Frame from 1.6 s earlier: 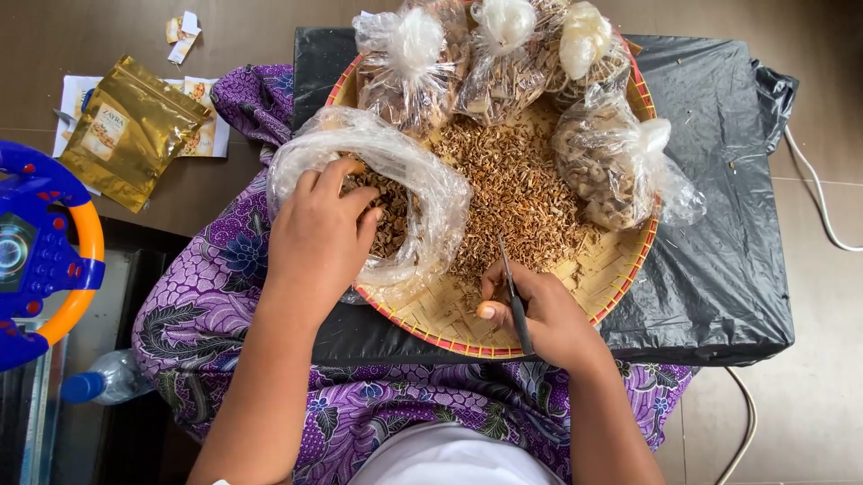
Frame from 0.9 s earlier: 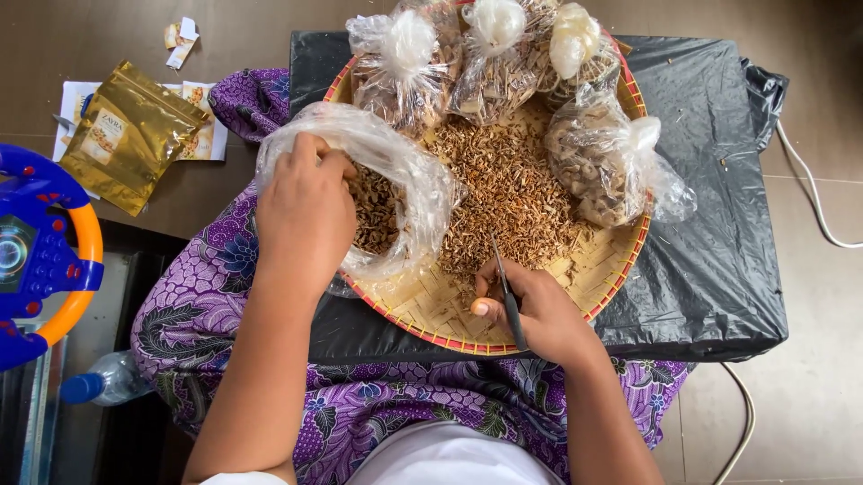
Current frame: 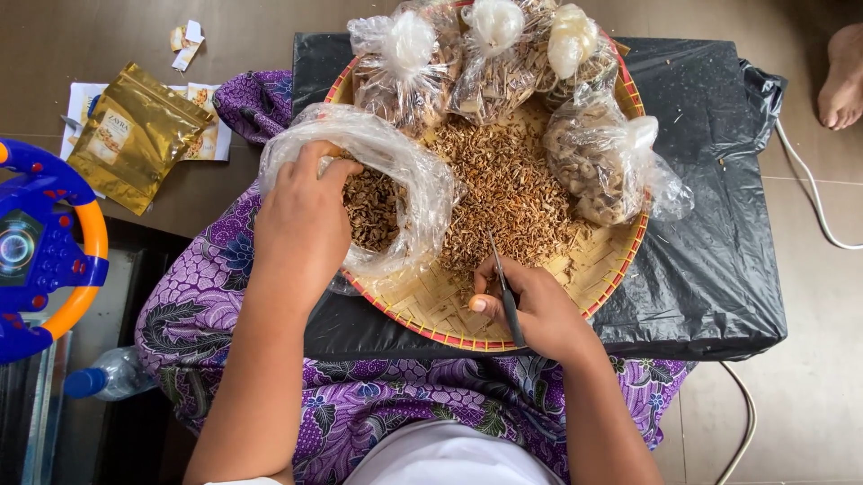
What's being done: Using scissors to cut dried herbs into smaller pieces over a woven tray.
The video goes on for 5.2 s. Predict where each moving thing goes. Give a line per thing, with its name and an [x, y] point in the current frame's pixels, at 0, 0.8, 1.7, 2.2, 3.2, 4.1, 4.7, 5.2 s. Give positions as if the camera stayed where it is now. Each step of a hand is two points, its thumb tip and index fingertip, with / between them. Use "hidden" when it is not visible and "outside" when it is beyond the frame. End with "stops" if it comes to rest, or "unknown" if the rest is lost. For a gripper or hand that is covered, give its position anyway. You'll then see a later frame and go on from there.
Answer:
small dried herb piece: hidden hidden [366, 202] [361, 198] [489, 236] stops
left hand: [332, 203]/[355, 182] [344, 203]/[358, 191] [363, 203]/[364, 203] [356, 201]/[362, 200] [484, 237]/[487, 232] [491, 248]/[487, 241] stops
right hand: [472, 304]/[477, 294] [473, 305]/[477, 294] [474, 302]/[478, 291] [474, 304]/[479, 291] [478, 299]/[481, 287] [476, 299]/[497, 299] stops

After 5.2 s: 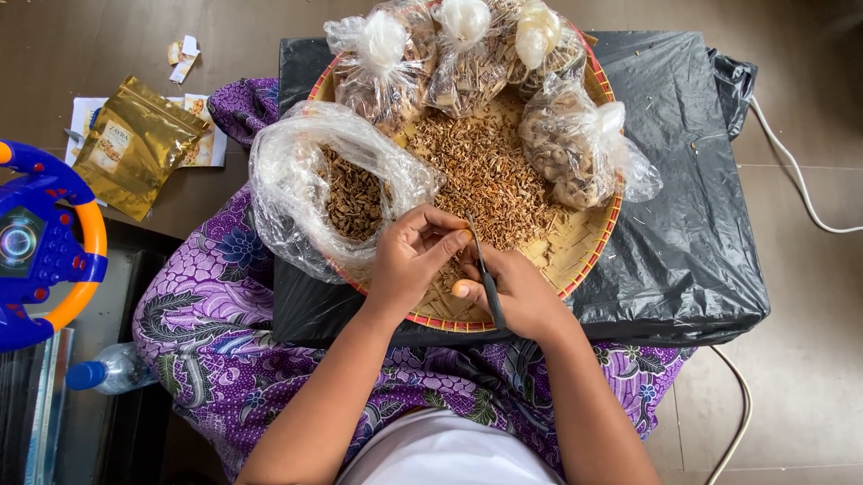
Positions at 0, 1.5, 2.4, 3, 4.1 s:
left hand: [467, 237]/[465, 232] [463, 234]/[460, 231] [458, 232]/[455, 227] [463, 233]/[459, 202] [457, 237]/[460, 210]

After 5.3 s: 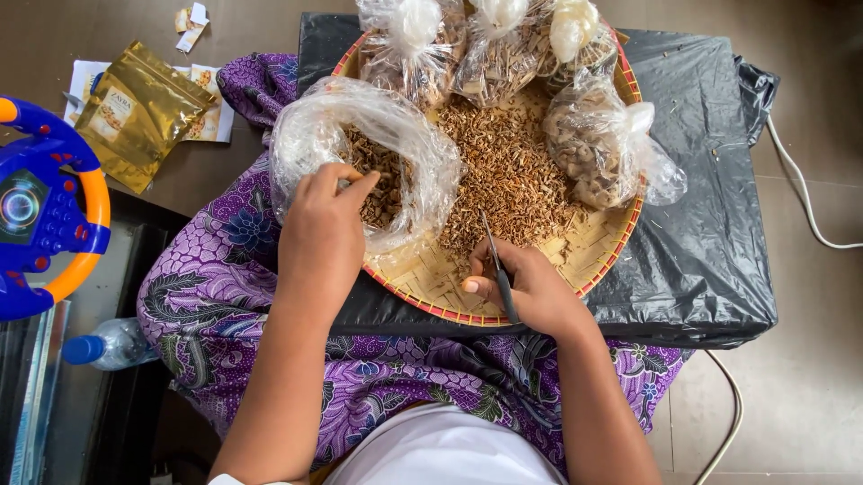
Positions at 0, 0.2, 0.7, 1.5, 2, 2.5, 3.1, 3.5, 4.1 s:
small dried herb piece: hidden hidden hidden hidden [419, 189] [488, 225] [482, 223] stops
left hand: [352, 199]/[376, 187] [346, 202]/[371, 196] [370, 201]/[373, 198] [390, 202]/[388, 198] [417, 191]/[417, 184] [487, 230]/[485, 223] [476, 229]/[476, 219] stops

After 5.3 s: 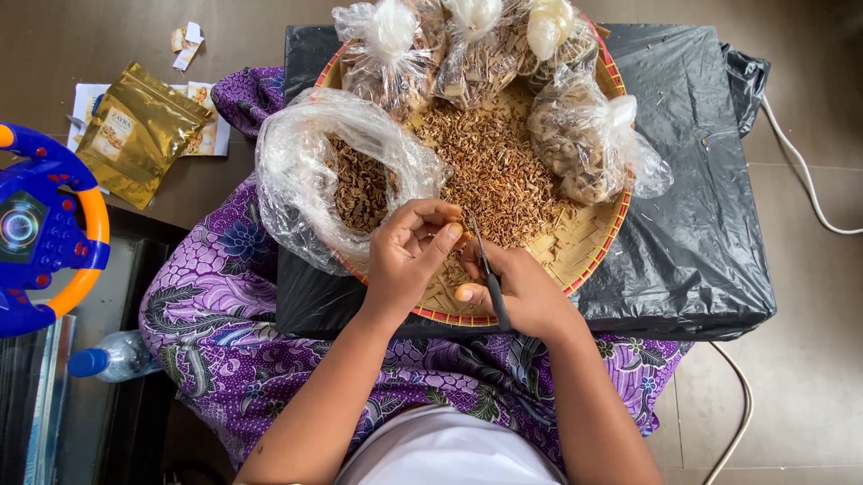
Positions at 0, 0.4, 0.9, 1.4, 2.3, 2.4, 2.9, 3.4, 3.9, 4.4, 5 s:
left hand: [456, 227]/[458, 213] [463, 236]/[461, 226] [466, 243]/[463, 235] [465, 239]/[462, 231] [465, 242]/[460, 235] stops

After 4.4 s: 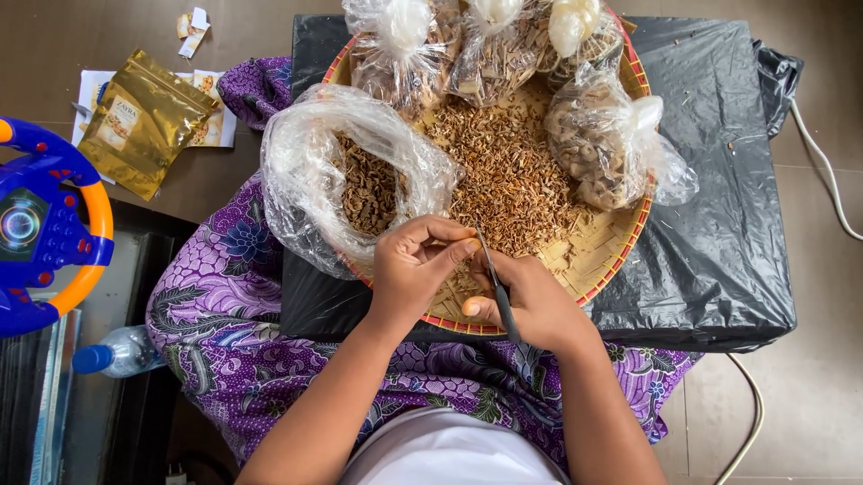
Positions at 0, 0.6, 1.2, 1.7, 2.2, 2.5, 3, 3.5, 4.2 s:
right hand: [461, 309]/[489, 296] [462, 309]/[489, 295] [465, 290]/[486, 294] [463, 297]/[489, 297] [461, 304]/[489, 298] [463, 288]/[485, 296] [461, 293]/[485, 295] stops

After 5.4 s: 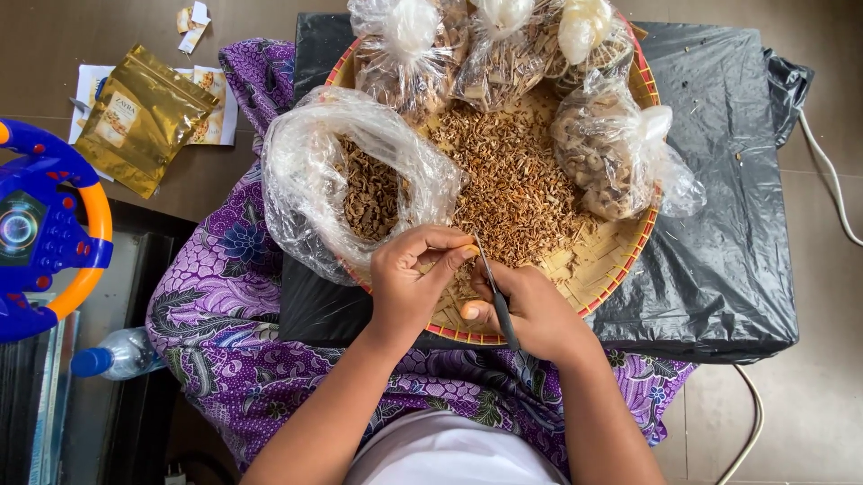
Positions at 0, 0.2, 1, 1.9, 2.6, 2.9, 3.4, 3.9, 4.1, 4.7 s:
small dried herb piece: hidden hidden hidden hidden [374, 213] [442, 226] [492, 245] [493, 245] [493, 247] [486, 240]
left hand: [471, 245]/[468, 241] [473, 246]/[470, 242] [469, 249]/[469, 240] [368, 198]/[369, 192] [365, 216]/[369, 213] [432, 228]/[436, 224] [483, 248]/[488, 243] [485, 248]/[487, 241] [485, 251]/[487, 242] [479, 241]/[482, 233]
right hand: [461, 313]/[491, 306] [460, 316]/[491, 308] [460, 313]/[489, 309] [465, 306]/[480, 302] [466, 307]/[475, 299] [463, 315]/[474, 298] [473, 306]/[484, 294] [473, 307]/[494, 296] stops

